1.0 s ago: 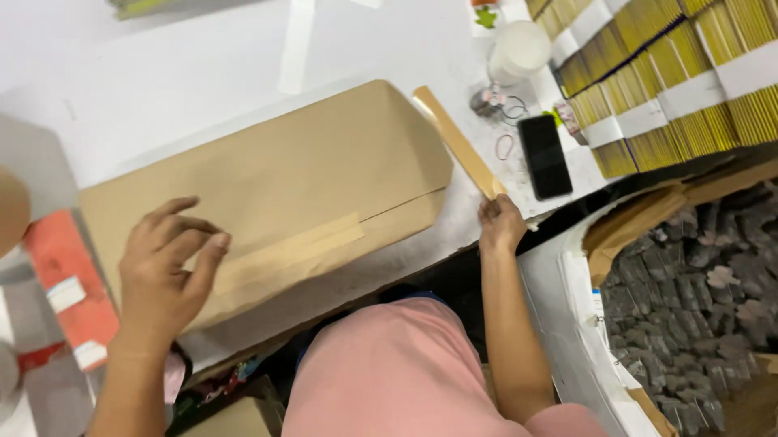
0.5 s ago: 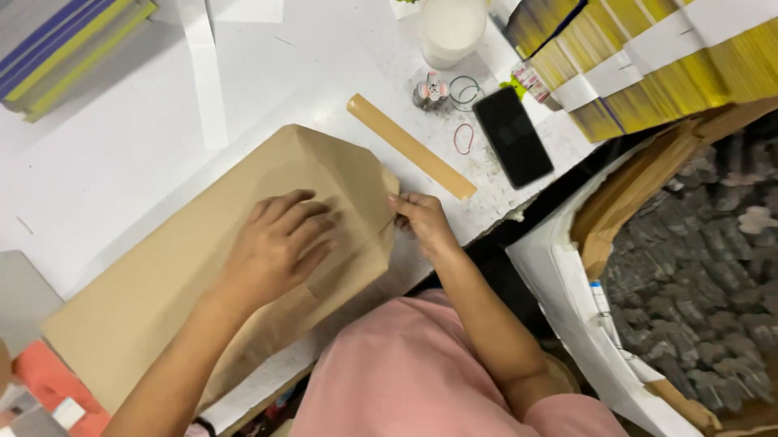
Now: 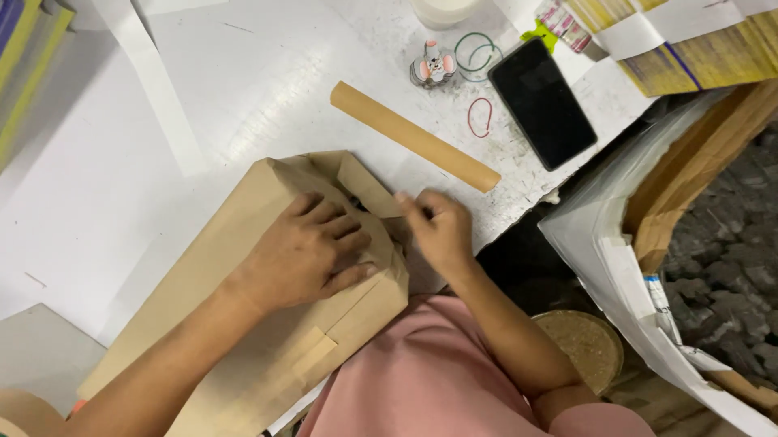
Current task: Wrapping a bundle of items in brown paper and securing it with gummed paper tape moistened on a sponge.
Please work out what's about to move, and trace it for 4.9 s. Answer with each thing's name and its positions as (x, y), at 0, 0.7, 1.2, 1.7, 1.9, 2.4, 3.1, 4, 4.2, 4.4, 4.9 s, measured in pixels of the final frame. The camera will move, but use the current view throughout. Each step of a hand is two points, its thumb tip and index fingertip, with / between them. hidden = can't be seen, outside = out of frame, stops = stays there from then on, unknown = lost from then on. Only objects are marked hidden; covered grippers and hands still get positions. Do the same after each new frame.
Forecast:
brown paper-wrapped bundle: (249, 318) (263, 287) (278, 278) (288, 263) (287, 265) (288, 266) (279, 282) (292, 262) (293, 265) stops
brown gummed tape strip: (415, 137) (415, 137) (388, 165) (366, 204) (369, 207) (381, 191) (365, 203) (360, 171) (365, 176) stops
left hand: (370, 267)/(360, 240) (370, 214)/(337, 220) (372, 207)/(353, 197) (377, 197)/(370, 178) (376, 199)/(355, 191) (367, 175)/(334, 181) (308, 110)/(296, 80) (338, 126)/(330, 128) (366, 165)/(343, 169) (365, 159)/(339, 175) (362, 156)/(334, 174)
right hand: (391, 201)/(407, 210) (400, 204)/(403, 167) (408, 177)/(405, 165) (386, 209)/(380, 201) (384, 209)/(376, 203) (417, 230)/(393, 223) (344, 171)/(314, 154) (409, 214)/(374, 200) (405, 205)/(374, 200) (384, 180)/(364, 187) (406, 212)/(390, 214)

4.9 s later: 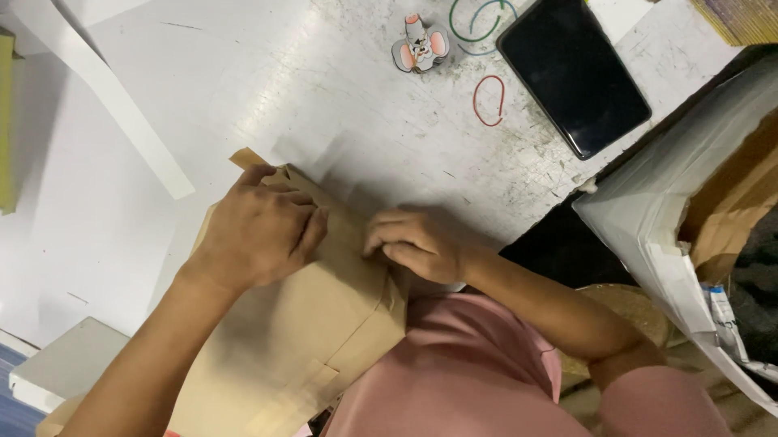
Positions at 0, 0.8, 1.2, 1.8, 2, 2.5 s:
brown paper-wrapped bundle: (277, 328) (263, 325) (272, 329) (243, 384) (233, 385) (198, 418)
brown gummed tape strip: (337, 221) (328, 201) (335, 214) (329, 255) (329, 255) hidden
left hand: (322, 214)/(296, 236) (376, 260)/(352, 262) (294, 198)/(270, 216) (188, 248)/(152, 187) (181, 254)/(144, 192) (284, 348)/(218, 316)
right hand: (390, 257)/(373, 257) (426, 280)/(410, 282) (396, 259)/(371, 244) (240, 209)/(234, 228) (239, 209)/(240, 233) (281, 271)/(254, 214)

